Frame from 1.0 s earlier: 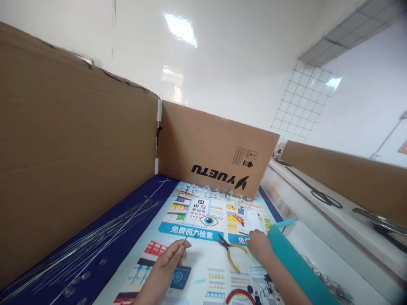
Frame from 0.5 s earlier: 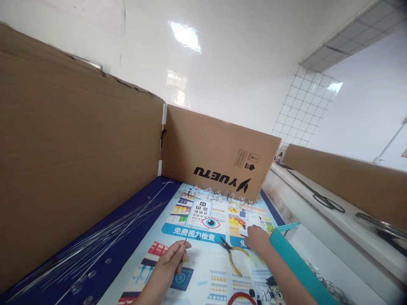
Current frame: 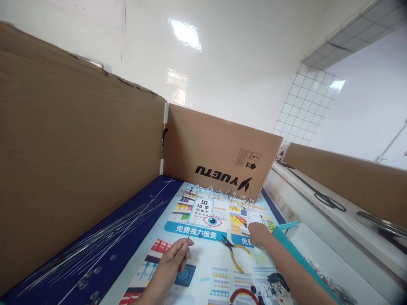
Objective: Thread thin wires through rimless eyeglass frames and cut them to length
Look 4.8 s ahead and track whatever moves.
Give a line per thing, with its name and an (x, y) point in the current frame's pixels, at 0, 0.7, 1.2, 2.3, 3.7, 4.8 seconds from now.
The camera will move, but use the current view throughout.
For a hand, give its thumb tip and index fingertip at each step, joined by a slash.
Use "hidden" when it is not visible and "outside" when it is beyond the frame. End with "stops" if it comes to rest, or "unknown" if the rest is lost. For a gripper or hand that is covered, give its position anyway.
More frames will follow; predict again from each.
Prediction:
thin metal wire: (189, 236) (189, 237) (188, 236) (196, 246) (201, 247) (202, 236)
left hand: (191, 242)/(193, 244) (189, 242)/(192, 242) (189, 243)/(192, 242) (196, 249)/(198, 258) (199, 258)/(202, 267) (200, 260)/(204, 266)
right hand: (250, 236)/(250, 230) (252, 232)/(252, 228) (243, 234)/(244, 229) (203, 248)/(201, 248) (250, 244)/(252, 243) (198, 248)/(196, 254)

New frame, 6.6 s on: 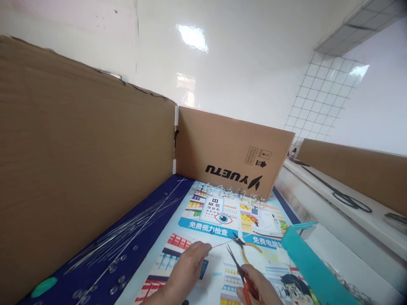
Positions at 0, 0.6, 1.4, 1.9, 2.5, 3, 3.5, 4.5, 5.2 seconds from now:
red-handled scissors: (243, 275) (235, 272) (235, 270) (235, 270) (233, 269) (230, 274) (226, 275) stops
thin metal wire: (218, 246) (219, 248) (220, 250) (220, 252) (218, 253) (214, 259) (211, 259) stops
left hand: (203, 252)/(214, 250) (198, 259)/(213, 248) (200, 262)/(215, 250) (201, 263)/(215, 253) (202, 262)/(210, 264) (202, 265)/(205, 271) (201, 263)/(202, 271) stops
right hand: (239, 289)/(239, 270) (227, 269)/(225, 274) (227, 265)/(226, 276) (225, 276)/(226, 274) (229, 285)/(224, 274) (231, 290)/(222, 278) (227, 290)/(220, 279) (222, 290)/(223, 283) (219, 277)/(222, 286)

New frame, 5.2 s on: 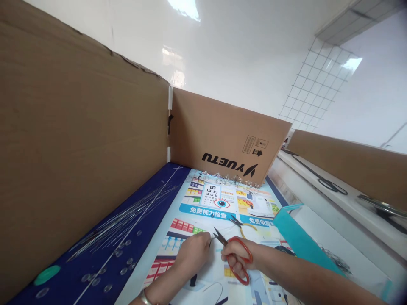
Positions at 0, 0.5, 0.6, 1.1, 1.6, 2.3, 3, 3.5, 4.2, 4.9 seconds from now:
red-handled scissors: (231, 251) (231, 251) (236, 254) (260, 278) (253, 272) stops
thin metal wire: (213, 238) (213, 231) (212, 226) (212, 224) (210, 222) (213, 226) (214, 220) (214, 228) stops
short thin wire piece: hidden hidden (223, 243) (223, 243) (222, 229) (215, 230) (219, 213) (216, 225) stops
left hand: (205, 241)/(206, 249) (206, 234)/(207, 243) (207, 230)/(206, 240) (209, 229)/(208, 237) (209, 226)/(208, 233) (214, 228)/(211, 236) (214, 227)/(214, 233) (217, 231)/(218, 238) (218, 236)/(219, 242) (217, 236)/(219, 240)
right hand: (223, 252)/(226, 258) (223, 259)/(228, 265) (230, 266)/(233, 266) (261, 278)/(257, 276) (236, 226)/(234, 230) (221, 238)/(223, 241) (223, 221)/(217, 218) (216, 228)/(212, 220) (217, 224)/(213, 229) (219, 222)/(213, 217)

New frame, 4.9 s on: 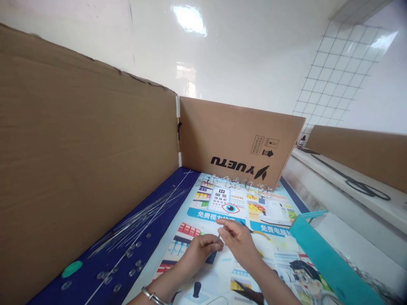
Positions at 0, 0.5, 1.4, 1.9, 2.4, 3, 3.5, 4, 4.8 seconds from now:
red-handled scissors: (258, 297) (258, 297) hidden hidden (268, 279) (253, 277) (263, 294) (266, 301) (270, 297)
thin metal wire: (220, 236) (220, 238) (226, 239) (222, 236) (226, 239) (233, 259) (239, 270) (239, 279) outside
short thin wire piece: (221, 233) (222, 235) (232, 235) (225, 232) (230, 232) (237, 258) (244, 270) (244, 277) hidden
left hand: (221, 245)/(224, 249) (221, 244)/(223, 250) (219, 246)/(224, 253) (220, 245)/(223, 254) (222, 246)/(226, 255) (225, 262)/(232, 273) (221, 279)/(235, 283) (218, 284)/(229, 292) (208, 298)/outside
right hand: (221, 229)/(216, 223) (221, 230)/(217, 236) unknown

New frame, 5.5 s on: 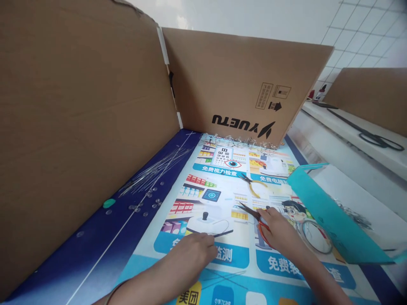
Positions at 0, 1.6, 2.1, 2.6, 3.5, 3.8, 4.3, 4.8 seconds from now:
red-handled scissors: (261, 219) (271, 222) stops
thin metal wire: hidden (223, 233) (220, 218) (222, 213) (225, 206) stops
left hand: (200, 258)/(210, 265) (224, 235)/(222, 245) (210, 229)/(215, 233) (212, 223)/(214, 228) (225, 204)/(223, 207) stops
right hand: (264, 224)/(258, 210) (224, 231)/(221, 233) (231, 220)/(229, 221) (230, 221)/(229, 225) (227, 207)/(228, 208) (227, 204)/(229, 207) (226, 207)/(230, 211) (225, 208)/(230, 211)

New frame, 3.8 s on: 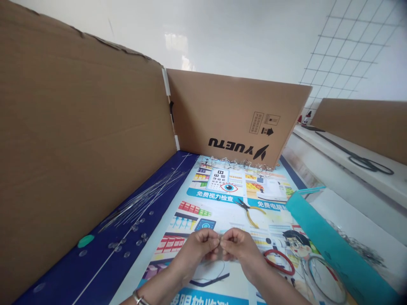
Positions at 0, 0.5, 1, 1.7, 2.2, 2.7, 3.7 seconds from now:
thin metal wire: (221, 239) (220, 241) (219, 241) (219, 238) (221, 240) (220, 236) (213, 249)
left hand: (221, 238)/(219, 242) (222, 239)/(218, 244) (222, 238)/(218, 244) (218, 243)/(217, 244) (219, 238)/(217, 241) (219, 237)/(220, 239) (208, 249)/(209, 256)
right hand: (221, 240)/(224, 243) (220, 245)/(225, 247) (219, 246)/(225, 248) (223, 243)/(223, 243) (219, 247)/(222, 243) (223, 237)/(222, 243) (221, 253)/(220, 262)

